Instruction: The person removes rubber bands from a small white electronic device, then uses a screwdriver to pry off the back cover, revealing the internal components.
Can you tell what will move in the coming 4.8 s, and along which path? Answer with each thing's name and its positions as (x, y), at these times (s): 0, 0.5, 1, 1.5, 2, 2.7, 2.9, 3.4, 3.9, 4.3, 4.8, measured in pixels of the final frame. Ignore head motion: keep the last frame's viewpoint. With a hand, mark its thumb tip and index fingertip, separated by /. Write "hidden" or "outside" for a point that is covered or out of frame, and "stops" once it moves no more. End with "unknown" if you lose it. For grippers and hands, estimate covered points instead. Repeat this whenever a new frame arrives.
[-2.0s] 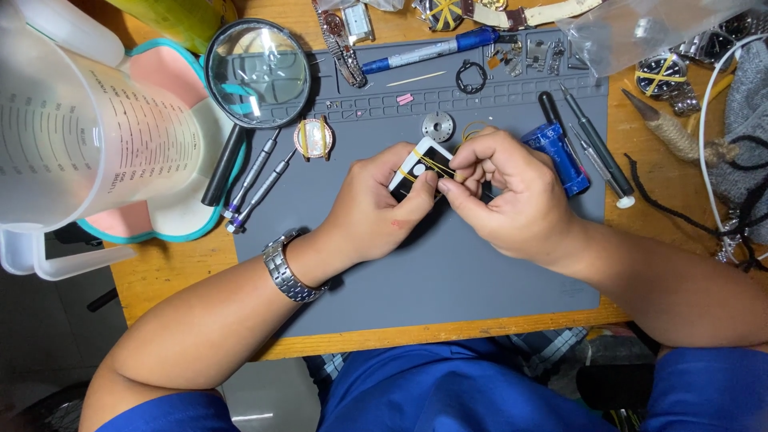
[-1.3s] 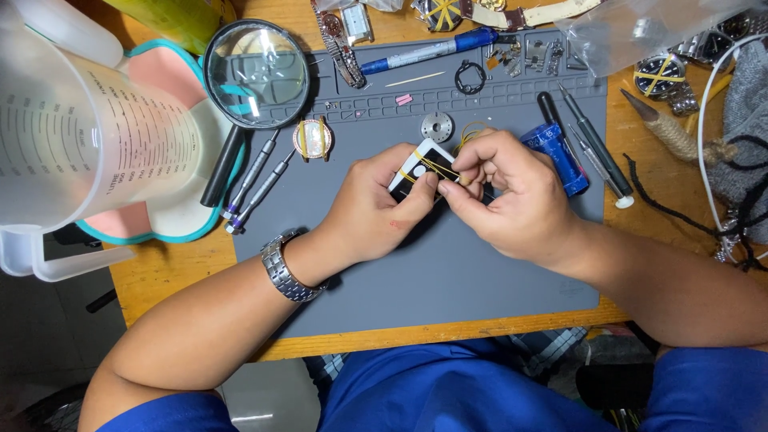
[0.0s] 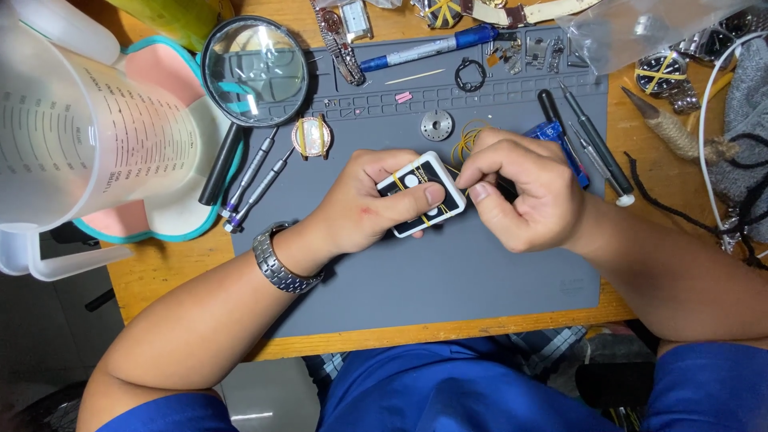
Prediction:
small white and black electronic device: (421, 194) (417, 187) (427, 199) (436, 209) (419, 159) (439, 155) (432, 139) (439, 147) (440, 149) (441, 159) (444, 165)
yellow rubber band: (449, 172) (450, 176) (454, 183) (484, 149) hidden hidden hidden hidden hidden hidden hidden
yellow rubber band: (401, 186) (397, 176) (409, 192) (422, 207) (426, 172) (440, 155) (432, 141) (439, 147) (438, 153) (432, 162) (440, 177)
left hand: (443, 194)/(440, 200) (445, 178)/(443, 194) (450, 201)/(438, 209) (454, 212)/(458, 204) (406, 148)/(428, 153) (420, 163)/(433, 132) (413, 155)/(424, 116) (417, 163)/(436, 129) (446, 192)/(425, 121) (404, 144)/(447, 140) (423, 186)/(463, 142)
right hand: (472, 179)/(461, 181) (465, 193)/(469, 196) (475, 173)/(467, 177) (501, 143)/(494, 152) (482, 142)/(493, 139) (475, 146)/(467, 105) (457, 158)/(473, 134) (455, 151)/(454, 137) (449, 174)/(462, 123) (451, 176)/(461, 137) (450, 185)/(455, 157)

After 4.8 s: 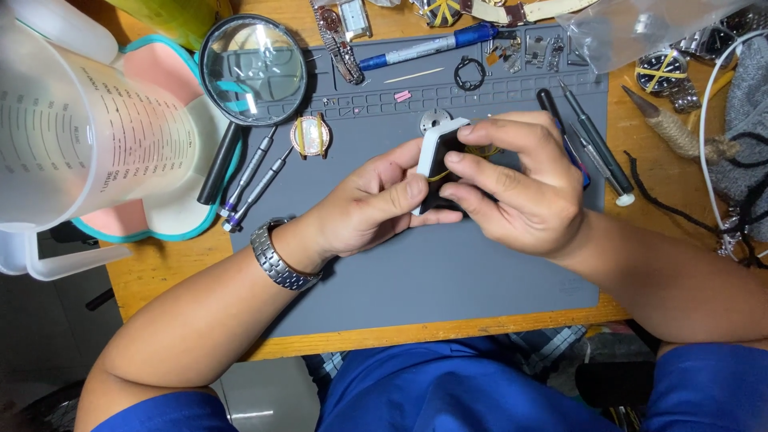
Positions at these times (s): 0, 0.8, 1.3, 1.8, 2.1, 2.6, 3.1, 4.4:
small white and black electronic device: (442, 164) (446, 174) (453, 180) (445, 165) (447, 166) (438, 167) (447, 173) (452, 195)
yellow rubber band: (438, 176) (440, 200) (447, 198) (441, 182) (444, 183) (439, 178) (445, 186) (464, 157)
left hand: (421, 185)/(461, 141) (440, 220)/(461, 161) (448, 224)/(462, 163) (447, 219)/(449, 149) (447, 220)/(453, 160) (444, 211)/(451, 158) (444, 213)/(454, 167) (459, 231)/(469, 153)
right hand: (448, 185)/(452, 156) (459, 205)/(460, 186) (464, 195)/(469, 190) (455, 181)/(457, 180) (455, 186)/(459, 180) (456, 170)/(454, 171) (461, 182)/(468, 183) (488, 151)/(483, 160)

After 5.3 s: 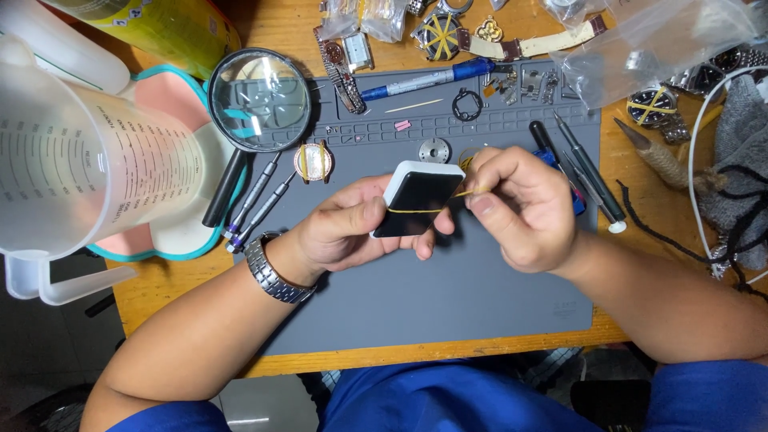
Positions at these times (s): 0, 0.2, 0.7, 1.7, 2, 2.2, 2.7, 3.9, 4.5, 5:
small white and black electronic device: (418, 199) (415, 197) (411, 199) (422, 191) (447, 213) (438, 209) (410, 170) (409, 195) (412, 170) (410, 161)
yellow rubber band: (432, 209) (434, 209) (409, 211) (433, 200) (475, 176) (470, 151) hidden hidden hidden hidden
left hand: (378, 207)/(448, 186) (372, 207)/(447, 173) (367, 194)/(441, 189) (390, 196)/(442, 169) (447, 249)/(455, 176) (441, 245)/(448, 174) (425, 200)/(400, 135) (408, 195)/(407, 187) (390, 175)/(421, 132) (396, 179)/(420, 148)
right hand: (477, 194)/(479, 200) (468, 196)/(475, 197) (454, 200)/(452, 206) (458, 206)/(463, 202) (496, 178)/(484, 188) (494, 150)/(489, 163) (470, 178)/(479, 128) (671, 166)/outside (669, 148)/(670, 121) (636, 158)/(639, 141)

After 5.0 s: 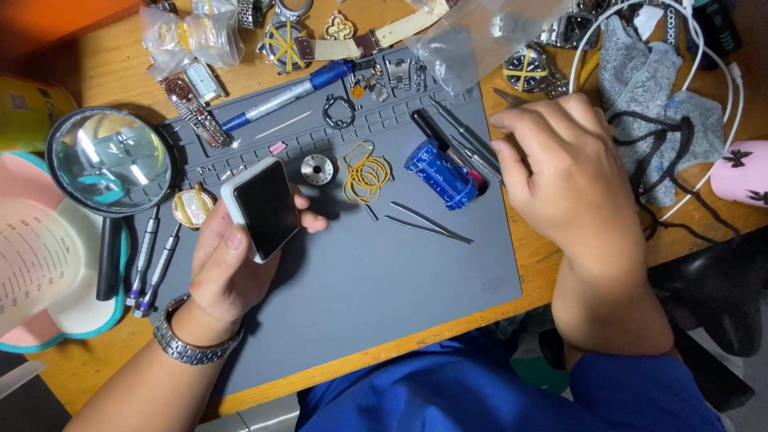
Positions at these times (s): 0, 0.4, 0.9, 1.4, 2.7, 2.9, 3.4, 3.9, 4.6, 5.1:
small white and black electronic device: (262, 208) (260, 217) (288, 228) (288, 198) (282, 193) (289, 194) (345, 235) (340, 223) (313, 208) (315, 215)
silver screwdriver bit: hidden hidden hidden hidden hidden hidden hidden hidden (421, 186) (479, 133)
small dark metal bit: (370, 211) (370, 211) (370, 211) (370, 211) (365, 231) stops
left hand: (238, 238)/(279, 185) (246, 255)/(273, 173) (279, 259)/(264, 164) (286, 205)/(285, 156) (283, 204)/(272, 139) (292, 209)/(281, 143) (358, 267)/(351, 196) (352, 243)/(340, 181) (314, 220)/(308, 160) (311, 226)/(308, 161)
right hand: (498, 142)/(495, 125) (485, 139)/(477, 116) (487, 164)/(471, 154) (428, 192)/(434, 182) (357, 235)/(367, 227) (375, 207)/(379, 193) (384, 199)/(383, 175) (381, 200)/(374, 170) (414, 200)/(427, 169) (469, 145)/(480, 107)

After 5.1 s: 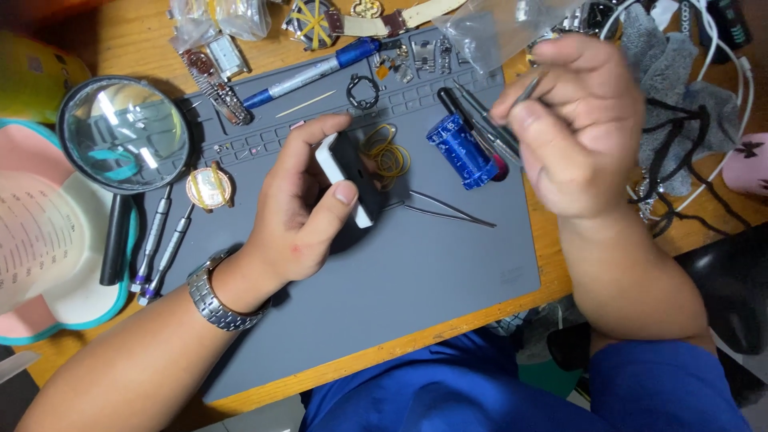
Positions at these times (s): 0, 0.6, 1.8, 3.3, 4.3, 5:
small white and black electronic device: (349, 179) (344, 223) (346, 243) hidden hidden hidden
dark gray precision screwdriver: (484, 113) (486, 113) (636, 141) (358, 243) (328, 233) (364, 255)
silver screwdriver bit: (524, 94) hidden hidden (425, 203) (389, 195) (433, 143)
left hand: (349, 185)/(343, 122) (370, 236)/(345, 192) (441, 104)/(408, 118) (333, 242)/(344, 215) (323, 235)/(327, 217) (356, 263)/(337, 210)
right hand: (512, 109)/(530, 64) (495, 130)/(498, 107) (601, 124)/(595, 109) (418, 213)/(443, 166) (386, 198)/(389, 185) (388, 238)/(388, 221)

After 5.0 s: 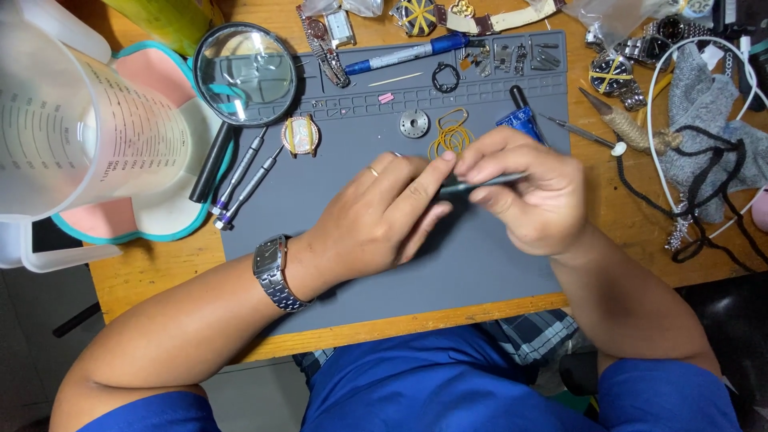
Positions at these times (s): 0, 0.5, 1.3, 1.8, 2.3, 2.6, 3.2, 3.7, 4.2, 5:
small white and black electronic device: hidden (424, 190) (406, 155) (409, 163) (412, 176) (416, 184) (413, 182) (412, 186) (418, 188) (422, 186)
dark gray precision screwdriver: (470, 185) (557, 155) (515, 200) (515, 196) (532, 198) (542, 196) (513, 223) (501, 229) (537, 195) (558, 197)
silver screwdriver bit: (530, 112) (584, 67) (437, 146) (438, 145) (450, 160) (450, 168) (440, 167) (438, 166) (448, 170) (460, 174)
left hand: (443, 206)/(444, 151) (435, 207)/(430, 147) (383, 124)/(435, 117) (388, 127)/(438, 155) (407, 145)/(445, 163) (408, 146)/(450, 173) (400, 140)/(442, 164) (400, 144)/(443, 165) (407, 146)/(447, 180) (413, 141)/(453, 172)
right hand: (478, 187)/(479, 173) (588, 106)/(580, 102) (467, 182)/(470, 163) (465, 178)/(466, 162) (474, 181)/(470, 175) (480, 183)/(476, 182) (456, 189)/(455, 185) (451, 194)/(451, 189) (469, 177)/(469, 184) (489, 175)/(482, 187)

